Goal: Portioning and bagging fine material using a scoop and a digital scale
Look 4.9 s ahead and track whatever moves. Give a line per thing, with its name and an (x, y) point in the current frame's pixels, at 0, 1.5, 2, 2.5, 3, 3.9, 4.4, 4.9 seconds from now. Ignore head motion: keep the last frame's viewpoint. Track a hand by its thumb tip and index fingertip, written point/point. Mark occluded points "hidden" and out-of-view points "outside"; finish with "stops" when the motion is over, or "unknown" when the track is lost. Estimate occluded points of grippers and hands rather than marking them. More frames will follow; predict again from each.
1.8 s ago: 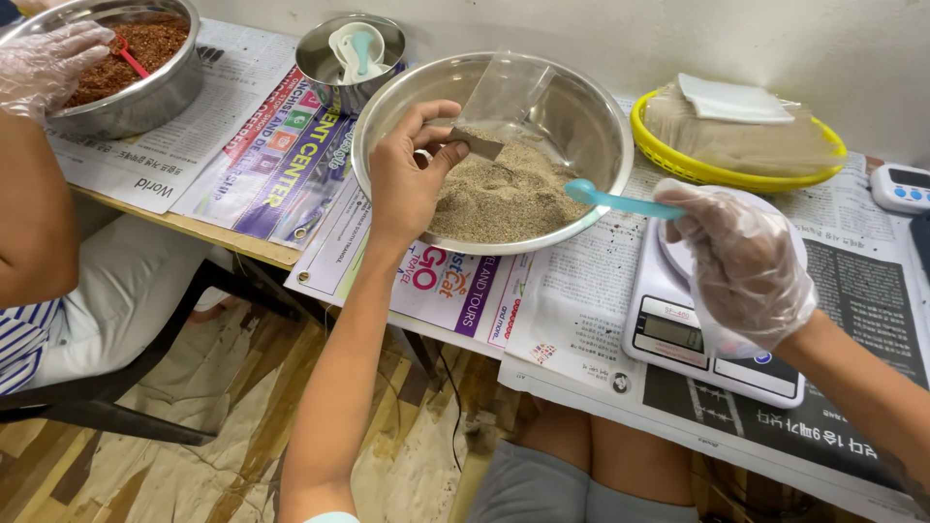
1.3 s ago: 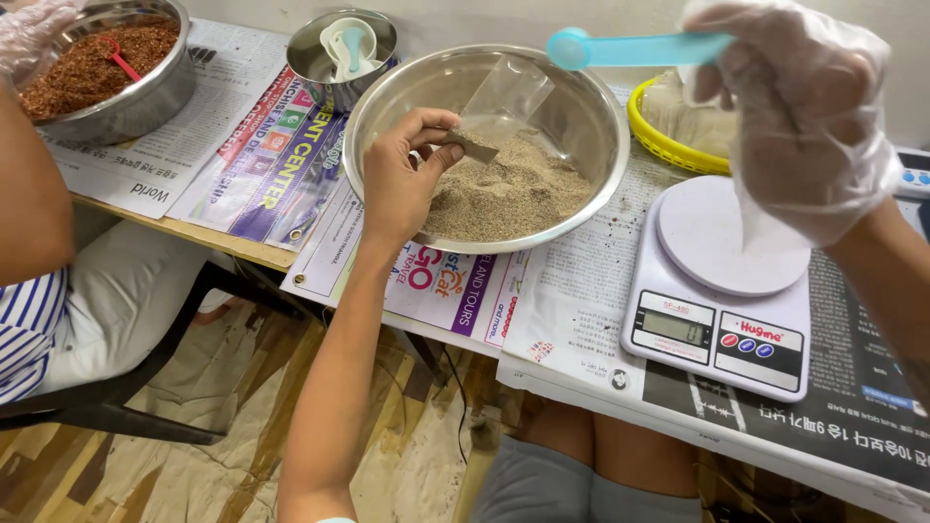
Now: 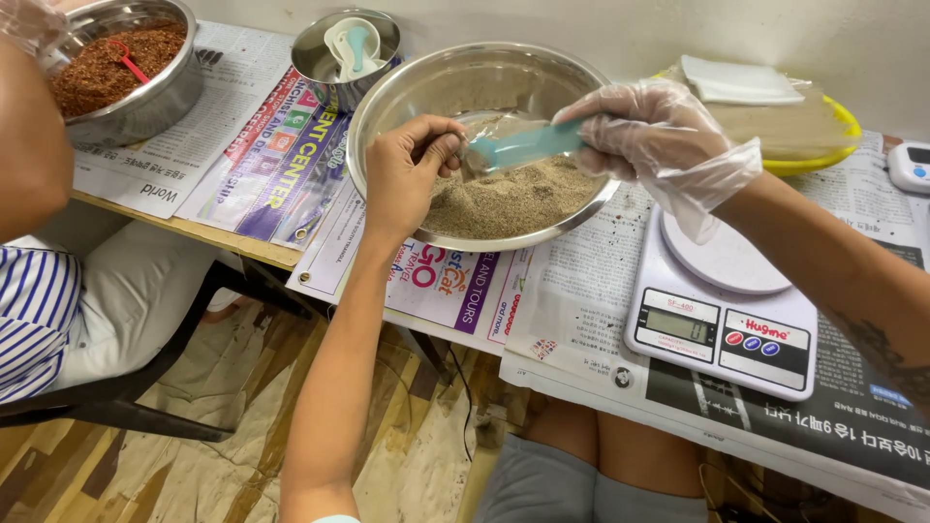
light blue measuring scoop: (529, 144) (519, 207) stops
small clear plastic bag: (497, 142) (599, 62) (839, 152) (804, 157) (774, 201) (767, 209) (779, 196) (758, 221)
left hand: (454, 140)/(467, 135) (572, 119)/(575, 113) (813, 195)/(805, 166) (789, 216)/(783, 190) (738, 240)/(739, 222) (764, 240)/(759, 223) (767, 202)/(761, 205) (742, 221)/(744, 188)
right hand: (587, 125)/(566, 124) (663, 141)/(659, 123) (859, 179)/(860, 171) (839, 178)/(836, 178) (779, 230)/(787, 219) (798, 219)/(778, 220) (783, 218)/(781, 211) (776, 234)/(796, 233)

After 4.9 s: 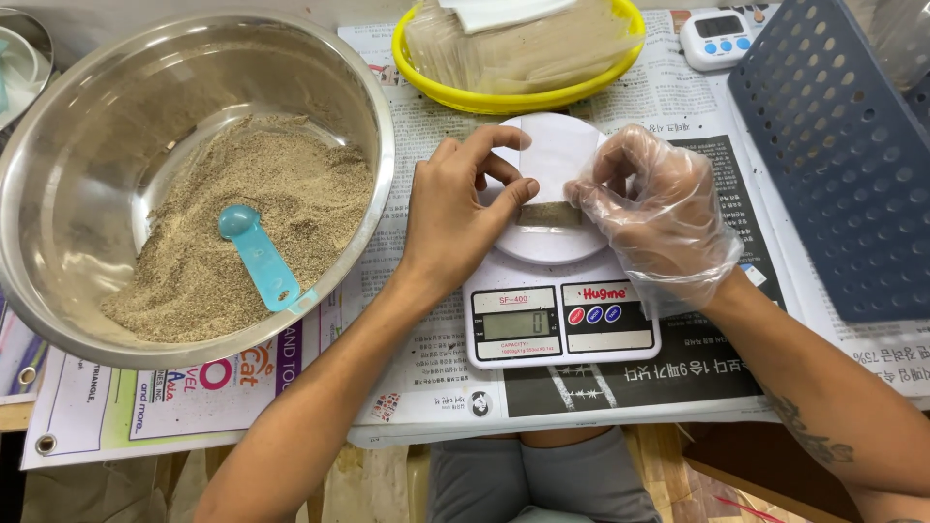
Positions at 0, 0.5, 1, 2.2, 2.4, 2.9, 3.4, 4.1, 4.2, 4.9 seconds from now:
small clear plastic bag: (551, 182) (551, 183) (549, 188) (549, 188) (549, 188) (549, 188) (546, 193) (529, 189) (537, 188) (605, 187)
left hand: (538, 181)/(526, 141) (539, 212)/(508, 126) (515, 164)/(484, 113) (514, 163)/(491, 116) (514, 164)/(491, 117) (555, 180)/(504, 127) (545, 176)/(485, 119) (510, 150)/(505, 119) (521, 150)/(518, 122) (589, 203)/(584, 154)
right hand: (580, 182)/(597, 178) (583, 190)/(592, 176) (598, 158)/(615, 155) (592, 158)/(607, 161) (592, 160)/(607, 162) (573, 183)/(585, 174) (579, 182)/(577, 180) (578, 176)/(582, 155) (570, 180)/(576, 155) (594, 190)/(592, 172)

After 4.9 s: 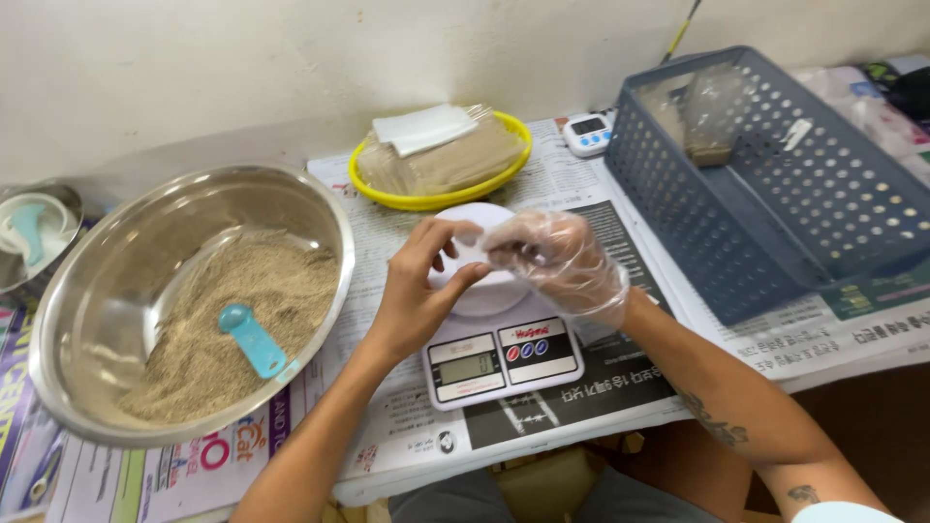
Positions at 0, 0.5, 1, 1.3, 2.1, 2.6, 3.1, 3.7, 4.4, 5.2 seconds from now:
small clear plastic bag: (494, 251) (623, 207) (796, 121) (763, 149) (728, 145) (726, 136) (721, 123) stops
left hand: (487, 263)/(477, 232) (623, 201)/(625, 191) (755, 87)/(772, 99) (718, 110)/(739, 114) (705, 111)/(727, 106) (699, 105)/(728, 76) (727, 91)/(739, 65) (491, 145)/(488, 138) (461, 168)/(462, 160) (472, 212)/(466, 211)
right hand: (486, 254)/(483, 242) (624, 209)/(627, 199) (859, 117)/(848, 107) (779, 162)/(792, 191) (746, 191)/(726, 180) (751, 186)/(696, 157) (765, 174)/(722, 141) (585, 191)/(569, 171) (492, 235)/(486, 229) (500, 200)/(496, 197)

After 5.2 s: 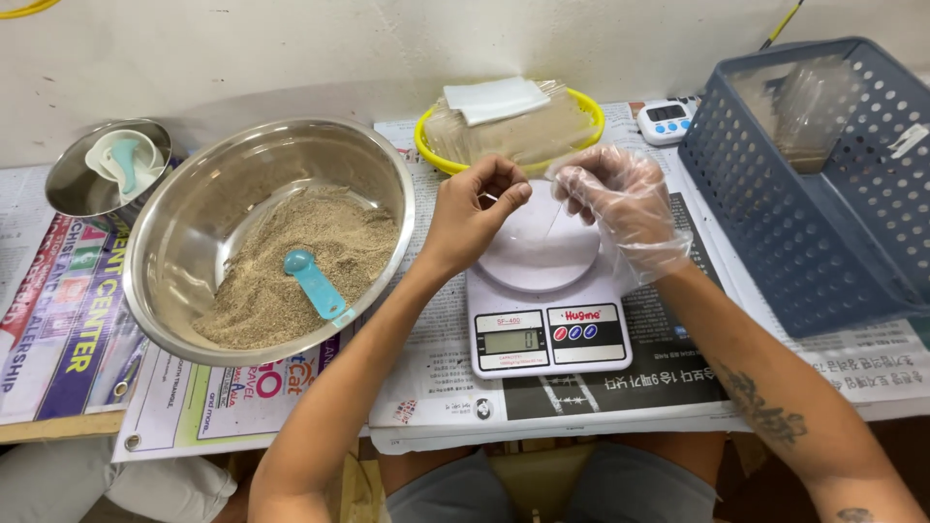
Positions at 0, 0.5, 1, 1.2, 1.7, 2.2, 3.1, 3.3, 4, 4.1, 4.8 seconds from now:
small clear plastic bag: (539, 212) (528, 210) (526, 207) (525, 204) (526, 215) (517, 217) (522, 231) (516, 230) (502, 220) (492, 211) (199, 209)
left hand: (531, 186)/(525, 184) (524, 209)/(519, 210) (534, 221)/(513, 222) (535, 218)/(510, 220) (526, 215)/(517, 215) (516, 215)/(516, 204) (499, 228)/(508, 216) (496, 223)/(501, 215) (516, 213)/(500, 213) (514, 208)/(492, 206) (234, 178)/(220, 193)
right hand: (561, 176)/(557, 172) (544, 194)/(547, 167) (542, 202)/(544, 171) (541, 203)/(544, 176) (532, 219)/(532, 215) (531, 225)/(520, 211) (514, 252)/(490, 231) (520, 245)/(498, 229) (534, 239)/(517, 214) (553, 226)/(541, 198) (421, 284)/(402, 273)

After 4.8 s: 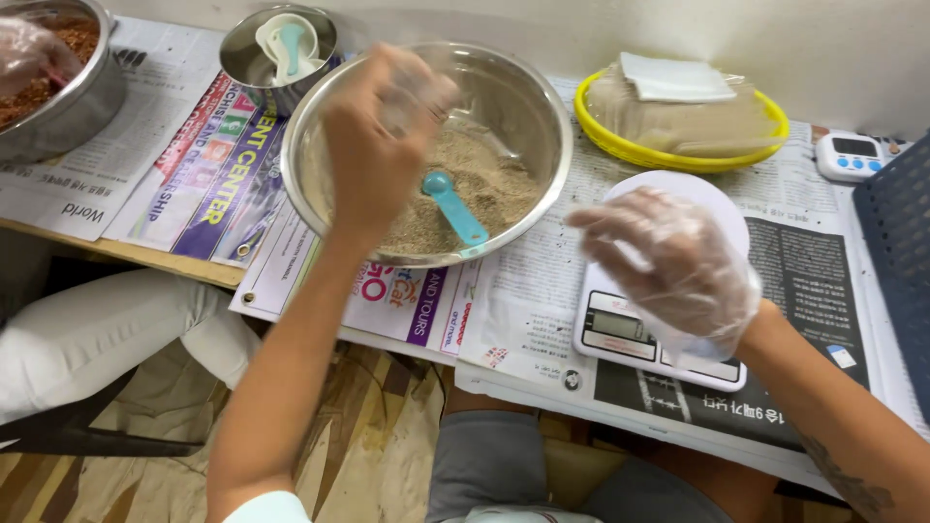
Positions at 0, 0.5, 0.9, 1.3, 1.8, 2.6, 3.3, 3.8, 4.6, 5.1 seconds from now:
light blue measuring scoop: (455, 209) (444, 199) (414, 149) (465, 102) (420, 104) (508, 148) (535, 138) (540, 135) (461, 52) (388, 87)
small clear plastic bag: (410, 99) (345, 70) (331, 70) (320, 69) (329, 73) (340, 77) (359, 80) (371, 95) (379, 96) (378, 99)
left hand: (451, 78)/(433, 89) (358, 80)/(340, 86) (347, 78)/(328, 86) (345, 77)/(326, 84) (352, 78)/(330, 83) (361, 84)/(337, 90) (374, 97)/(352, 99) (385, 110)/(366, 109) (388, 125)/(375, 111) (393, 132)/(378, 120)
right hand: (582, 239)/(568, 222) (487, 220)/(443, 214) (436, 137)/(446, 146) (482, 85)/(478, 95) (418, 101)/(450, 117) (490, 121)/(499, 133) (533, 87)/(544, 104) (560, 84)/(545, 108) (497, 6)/(487, 21) (400, 71)/(384, 58)

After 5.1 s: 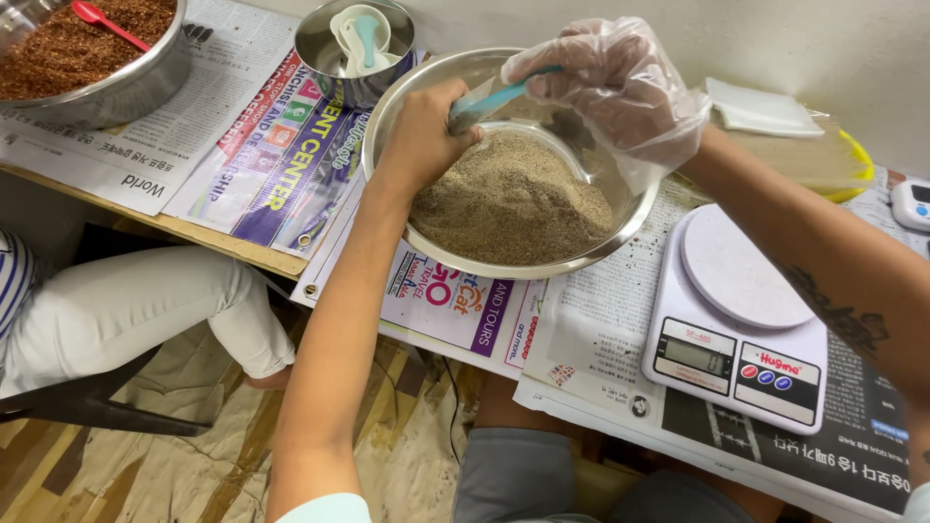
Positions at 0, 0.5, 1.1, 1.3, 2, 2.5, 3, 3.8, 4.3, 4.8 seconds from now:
light blue measuring scoop: (501, 96) (618, 104) (617, 166) (629, 143) (583, 73) (507, 111) (604, 179) (600, 188) stops
small clear plastic bag: (472, 105) (476, 109) (479, 118) (481, 120) (484, 117) (477, 114) (480, 108) (761, 170) (817, 225) (806, 223)
left hand: (481, 139)/(470, 126) (479, 143)/(474, 127) (484, 147)/(475, 136) (488, 151)/(473, 138) (488, 151)/(477, 139) (493, 150)/(474, 138) (486, 142)/(477, 133) (787, 125)/(804, 146) (864, 198)/(896, 187) (775, 249)/(792, 192)
right hand: (529, 82)/(516, 68) (639, 57)/(629, 63) (632, 111)/(628, 120) (677, 95)/(657, 111) (639, 28)/(620, 43) (545, 114)/(526, 98) (633, 149)/(618, 160) (850, 165)/(838, 151) (794, 258)/(798, 219) (782, 247)/(803, 210)

